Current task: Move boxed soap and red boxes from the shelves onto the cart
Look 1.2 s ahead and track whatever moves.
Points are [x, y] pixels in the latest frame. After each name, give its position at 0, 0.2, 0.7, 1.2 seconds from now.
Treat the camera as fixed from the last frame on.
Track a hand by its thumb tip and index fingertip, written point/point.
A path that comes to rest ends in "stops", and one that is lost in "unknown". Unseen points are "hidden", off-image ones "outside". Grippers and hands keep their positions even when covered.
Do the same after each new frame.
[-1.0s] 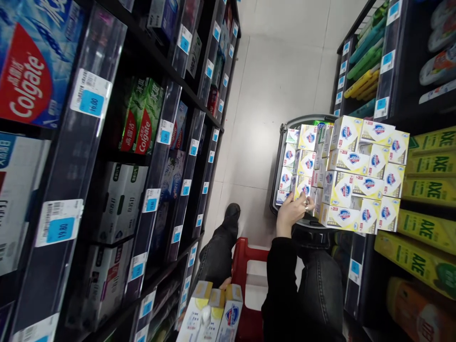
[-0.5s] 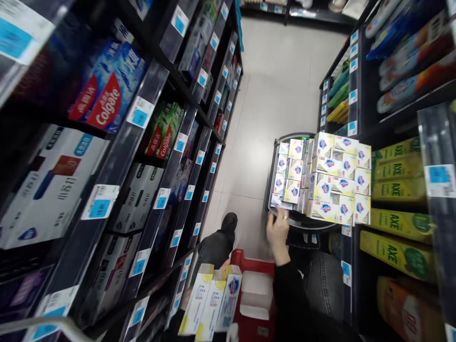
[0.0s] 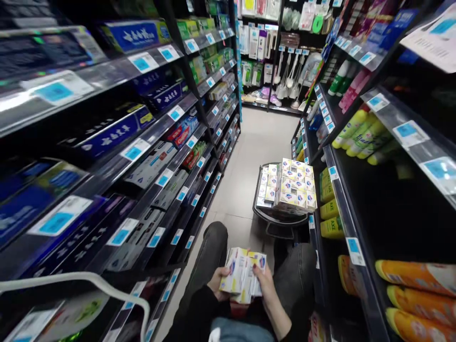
white and yellow soap box: [257, 270] [271, 289] [271, 238] [271, 192]
bunch of white and yellow soap boxes: [237, 273] [242, 293] [213, 271] [205, 274]
left hand: [230, 276]/[250, 264] [235, 290]/[254, 280] [207, 269]/[222, 256] [196, 268]/[207, 263]

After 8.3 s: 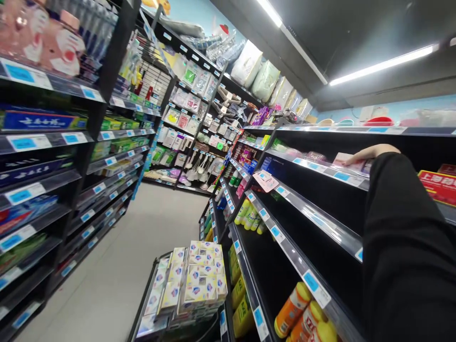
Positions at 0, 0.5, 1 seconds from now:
pink LUX soap box: [348, 161] [309, 164] [265, 167]

